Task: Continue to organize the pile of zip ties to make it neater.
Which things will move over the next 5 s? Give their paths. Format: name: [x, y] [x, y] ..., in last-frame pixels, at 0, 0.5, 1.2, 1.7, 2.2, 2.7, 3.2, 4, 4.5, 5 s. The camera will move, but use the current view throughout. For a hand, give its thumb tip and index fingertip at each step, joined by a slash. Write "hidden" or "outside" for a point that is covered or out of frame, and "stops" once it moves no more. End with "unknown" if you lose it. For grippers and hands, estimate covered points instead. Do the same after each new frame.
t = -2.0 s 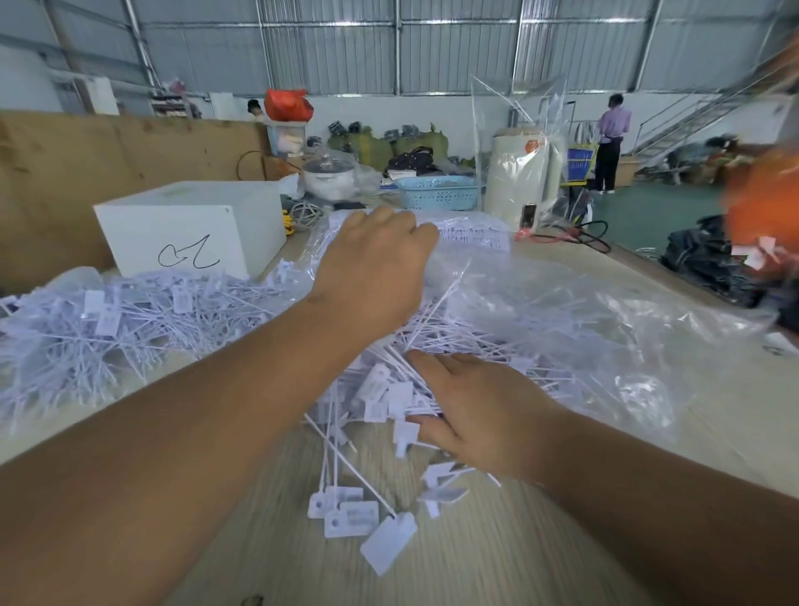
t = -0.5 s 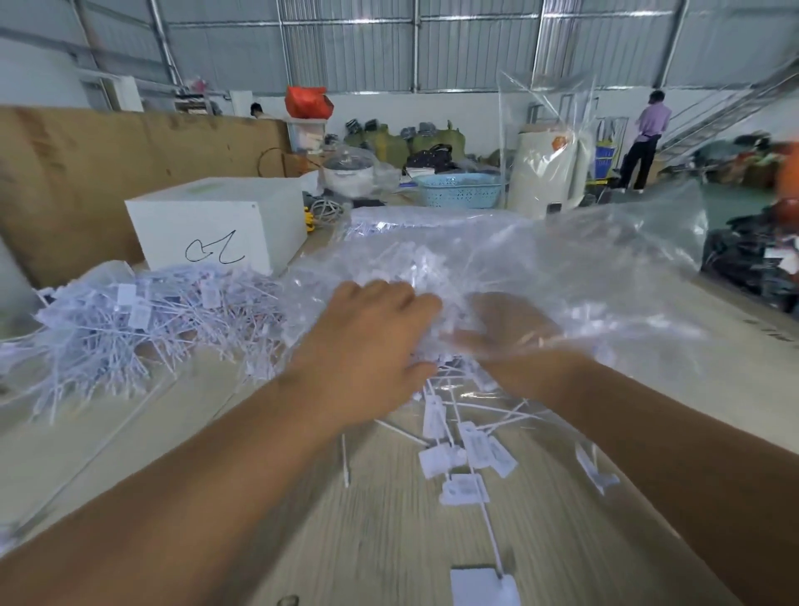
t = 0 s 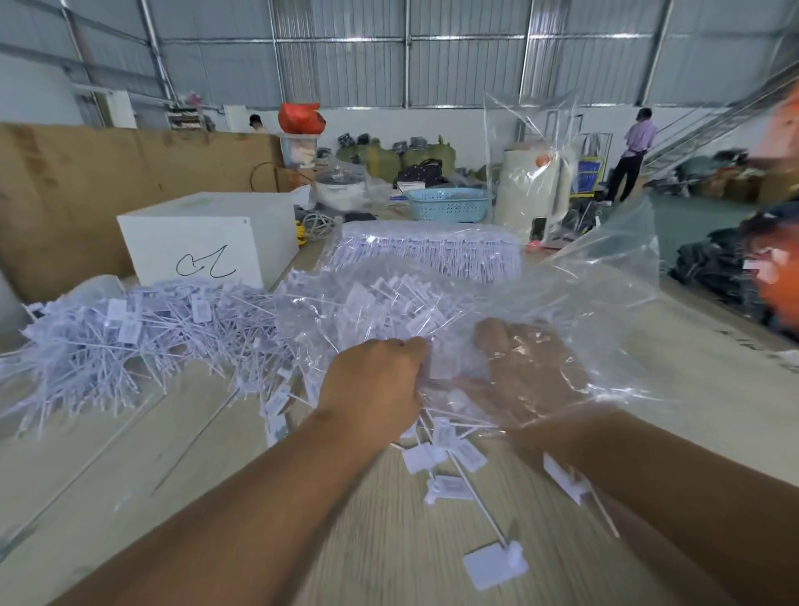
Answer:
transparent plastic bag: [487, 319] [488, 331] [472, 320] [461, 311] [468, 326] [477, 329] [463, 329] [466, 322] [475, 325] [468, 309]
left hand: [404, 373]/[414, 365] [409, 376]/[410, 369] [393, 397]/[384, 377] [400, 385]/[394, 380] [432, 409]/[417, 371] [440, 397]/[421, 380] [418, 412]/[417, 398] [405, 418]/[397, 405] [439, 427]/[442, 400] [374, 337]/[354, 334]

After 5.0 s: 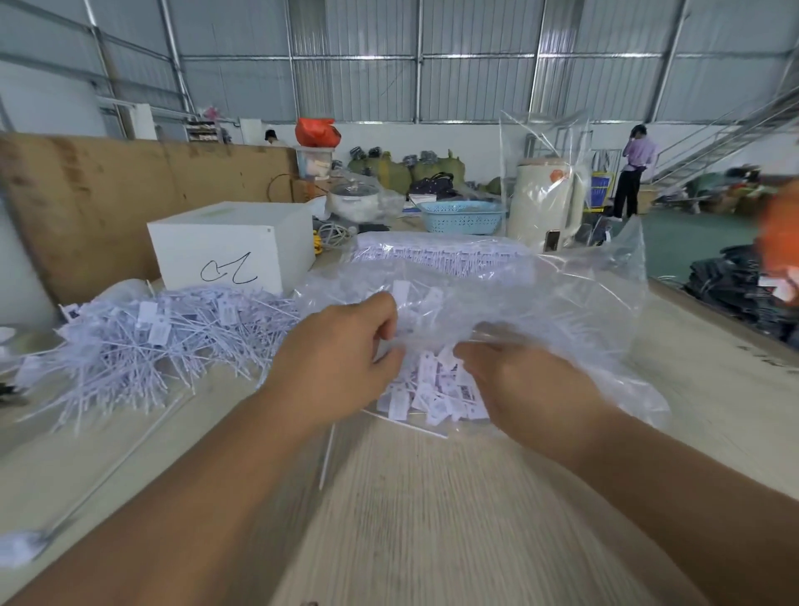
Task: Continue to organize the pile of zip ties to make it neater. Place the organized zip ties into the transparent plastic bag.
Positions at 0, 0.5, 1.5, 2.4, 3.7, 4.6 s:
transparent plastic bag: [493, 319] [489, 317] [506, 335] [524, 343] [507, 344] [487, 358]
bunch of white zip ties: [456, 350] [436, 345] [453, 345] [469, 352] [458, 350] [454, 352]
left hand: [400, 345]/[383, 340] [322, 395]/[287, 391] [335, 375]/[335, 370] [342, 384]/[362, 388] [352, 364]/[334, 386] [283, 380]/[263, 408]
right hand: [480, 376]/[463, 372] [474, 417]/[478, 362] [447, 413]/[410, 389] [427, 412]/[427, 405] [421, 388]/[397, 366] [443, 340]/[431, 334]

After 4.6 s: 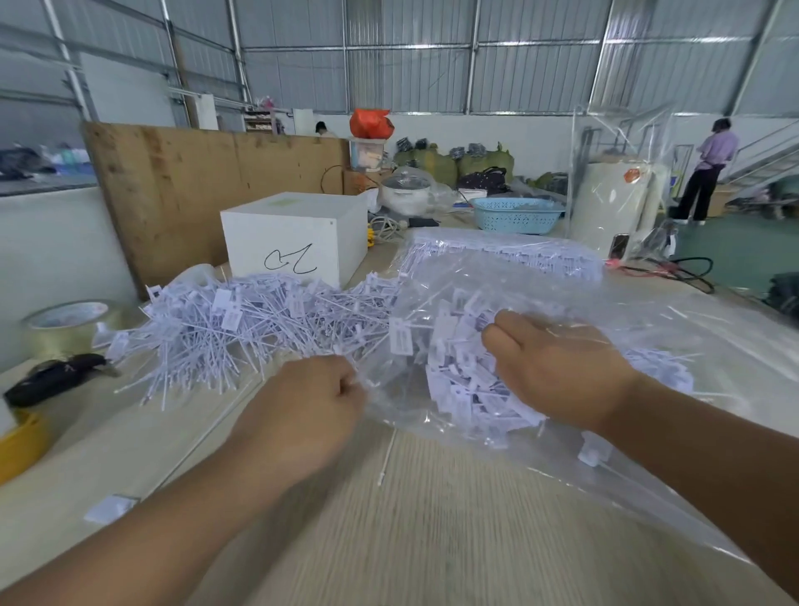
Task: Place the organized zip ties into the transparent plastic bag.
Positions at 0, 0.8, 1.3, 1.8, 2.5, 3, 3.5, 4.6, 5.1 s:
transparent plastic bag: [568, 375] [559, 371] [561, 374] [544, 366] [533, 355] [557, 376] [542, 371] [525, 377] [529, 374]
bunch of white zip ties: [524, 362] [521, 365] [518, 364] [512, 358] [489, 350] [511, 364] [529, 360] stops
single white zip tie: [184, 457] [184, 457] [184, 457] [184, 457] [184, 457] hidden hidden [189, 438] [308, 431]
left hand: [354, 377]/[337, 405] [299, 358]/[326, 344] [371, 416]/[339, 337] [578, 483]/[542, 454] [510, 534]/[541, 535] [416, 389]/[404, 400] [306, 400]/[245, 363] [271, 408]/[279, 400] [316, 366]/[291, 371]
right hand: [514, 349]/[505, 343] [527, 357]/[486, 336] [518, 384]/[520, 348] [586, 440]/[587, 425] [550, 389]/[535, 368] [502, 382]/[518, 394] [354, 436]/[377, 390] [324, 444]/[331, 388] [323, 423]/[311, 389]

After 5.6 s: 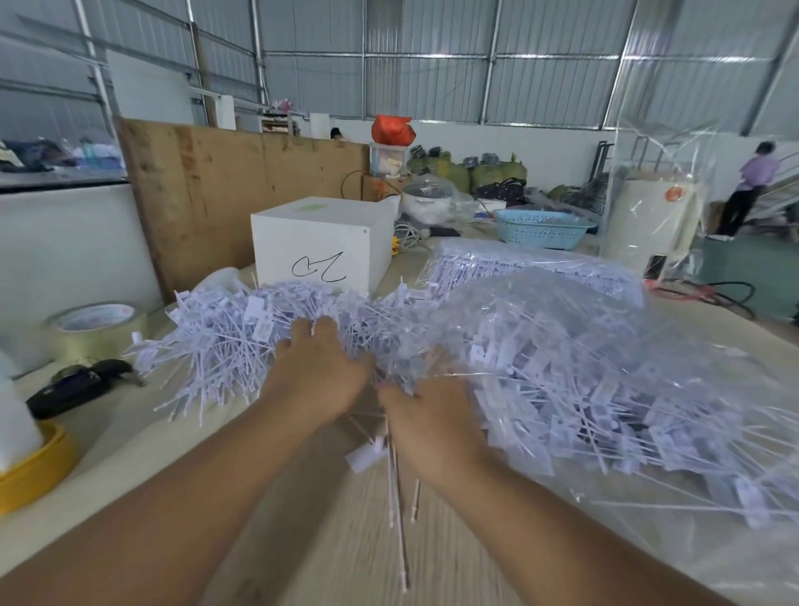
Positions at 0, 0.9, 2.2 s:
left hand: [369, 350]/[334, 323] [359, 349]/[359, 354] [360, 357]/[363, 360]
right hand: [380, 382]/[390, 381] [365, 364]/[377, 365] [394, 327]/[389, 339]

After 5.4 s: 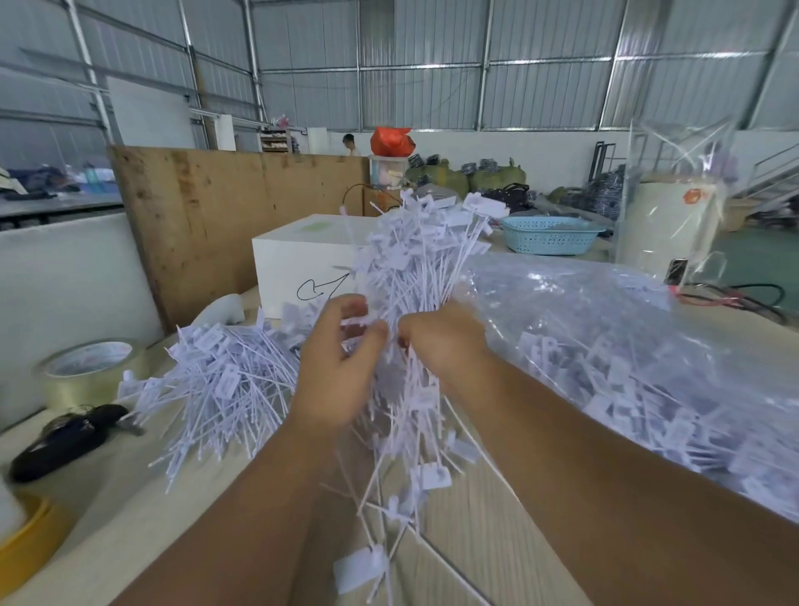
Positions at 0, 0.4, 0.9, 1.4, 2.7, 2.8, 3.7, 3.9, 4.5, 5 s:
bundle of white tagged zip ties: [415, 306] [449, 297] [488, 273] [444, 341] [378, 368] [369, 367] [346, 389] [352, 390] [361, 386] [331, 382]
left hand: [381, 321]/[383, 307] [375, 330]/[373, 309] [440, 362]/[434, 305] [420, 420]/[452, 423] [457, 377]/[462, 398] [444, 379]/[452, 391] [399, 381]/[402, 388] [407, 381]/[413, 383] [424, 390]/[423, 388] [399, 386]/[386, 399]
right hand: [404, 333]/[417, 315] [447, 328]/[474, 275] [479, 323]/[491, 268] [468, 395]/[470, 338] [453, 466]/[429, 398] [445, 471]/[422, 391] [598, 580]/[616, 535] [641, 600]/[629, 584] [575, 527]/[588, 546] [565, 533]/[550, 516]

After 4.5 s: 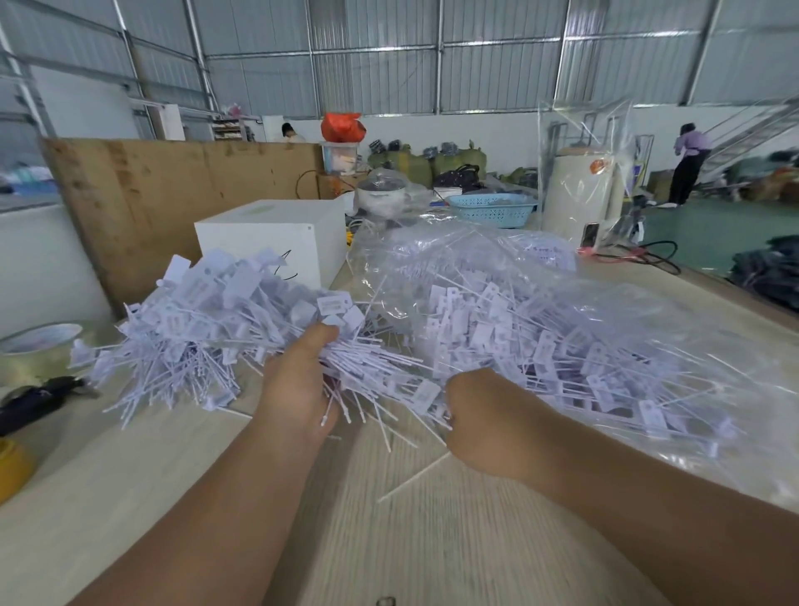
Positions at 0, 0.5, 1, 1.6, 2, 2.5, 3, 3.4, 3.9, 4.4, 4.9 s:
transparent plastic bag: [556, 344] [556, 344] [556, 344] [556, 344] [556, 344] [556, 344] [556, 344] [556, 344] [583, 369] [555, 349] [565, 355]
bundle of white tagged zip ties: [287, 331] [257, 327] [195, 319] [193, 342] [264, 356] [382, 362] [462, 327] [511, 290] [518, 293] [502, 326] [508, 345]
left hand: [342, 331]/[342, 331] [317, 328]/[308, 339] [259, 319]/[251, 333] [275, 337]/[270, 338] [328, 349]/[318, 365] [426, 360]/[466, 354] [525, 338]/[538, 332] [585, 348]/[547, 340] [449, 363]/[435, 369] [428, 354]/[395, 318] [436, 383]/[421, 364]
right hand: [459, 421]/[462, 429] [451, 426]/[444, 418] [460, 418]/[454, 427] [452, 383]/[431, 361] [425, 372]/[411, 360] [388, 393]/[386, 382] [486, 396]/[457, 377] [541, 353]/[493, 303] [582, 344]/[578, 266] [609, 349]/[586, 307] [651, 375]/[606, 319]

